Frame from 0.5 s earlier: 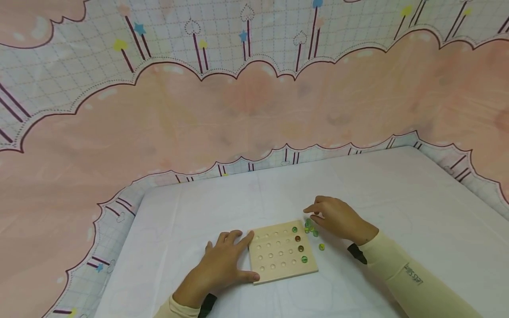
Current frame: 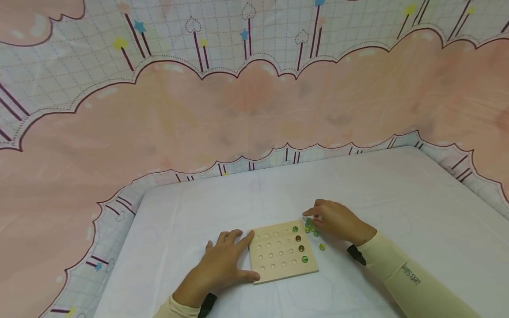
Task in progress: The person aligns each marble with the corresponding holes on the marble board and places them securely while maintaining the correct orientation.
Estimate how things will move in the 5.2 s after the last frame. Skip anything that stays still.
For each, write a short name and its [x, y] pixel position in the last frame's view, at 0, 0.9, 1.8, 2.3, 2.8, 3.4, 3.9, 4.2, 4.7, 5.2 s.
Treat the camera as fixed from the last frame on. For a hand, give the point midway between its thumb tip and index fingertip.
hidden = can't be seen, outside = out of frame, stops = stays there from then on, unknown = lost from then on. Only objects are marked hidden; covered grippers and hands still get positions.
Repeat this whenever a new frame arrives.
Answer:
green glass marble: [311, 222] [311, 222] [311, 222] [311, 222] [306, 221] [295, 225] [287, 230] stops
right hand: [302, 219] [305, 223] [307, 224] [306, 223] [302, 223] [290, 227] [281, 231] [280, 233] [278, 233] [283, 231]

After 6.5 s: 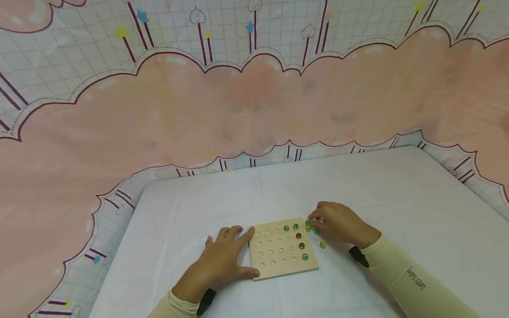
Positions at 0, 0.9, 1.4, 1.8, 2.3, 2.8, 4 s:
yellow glass marble: [313, 227] [314, 226] [314, 225] [309, 223] [300, 228] [292, 235] [288, 238]
right hand: [305, 223] [308, 225] [309, 223] [304, 224] [295, 231] [287, 237] [284, 240]

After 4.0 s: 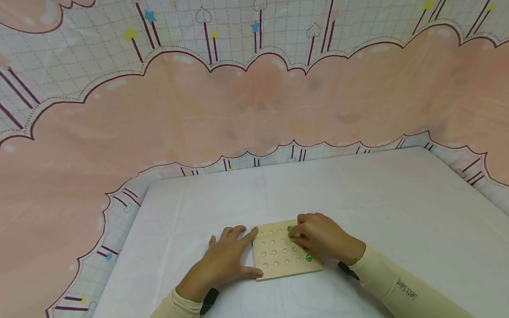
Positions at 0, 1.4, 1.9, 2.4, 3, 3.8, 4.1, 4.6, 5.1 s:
green glass marble: [312, 224] [312, 224] [312, 224] [313, 225] [315, 226] [310, 227] [305, 230] [298, 240] [295, 245]
right hand: [288, 240] [307, 225] [307, 226] [309, 227] [310, 226] [306, 229] [301, 234] [294, 243] [291, 249]

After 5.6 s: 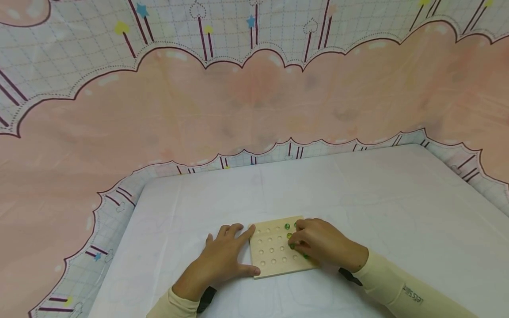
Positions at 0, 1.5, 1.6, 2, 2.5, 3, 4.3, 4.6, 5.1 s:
yellow glass marble: [310, 229] [310, 229] [310, 229] [310, 229] [310, 230] [310, 230] [307, 231] [304, 234] [299, 242]
right hand: [287, 247] [301, 230] [303, 230] [305, 231] [305, 231] [305, 231] [303, 233] [300, 235] [294, 244]

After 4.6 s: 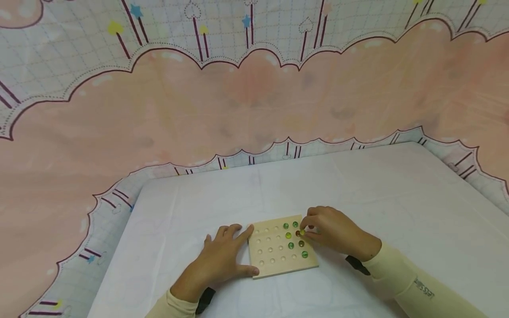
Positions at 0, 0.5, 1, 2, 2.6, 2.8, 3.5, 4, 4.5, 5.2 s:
yellow glass marble: [302, 233] [297, 242] [294, 251] [295, 257] stops
right hand: [298, 235] [293, 243] [291, 251] [291, 259] [292, 255] [294, 248] [309, 228] [314, 230] stops

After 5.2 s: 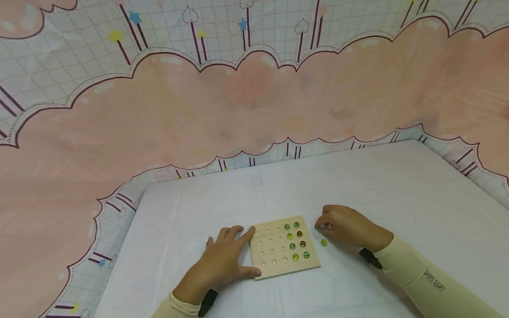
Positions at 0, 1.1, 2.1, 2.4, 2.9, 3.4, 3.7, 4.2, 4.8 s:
green glass marble: [320, 229] [301, 235] [284, 257] stops
right hand: [315, 230] [296, 239] [279, 259] [279, 260] [280, 260] [284, 252] [296, 245] [310, 243] [317, 244]

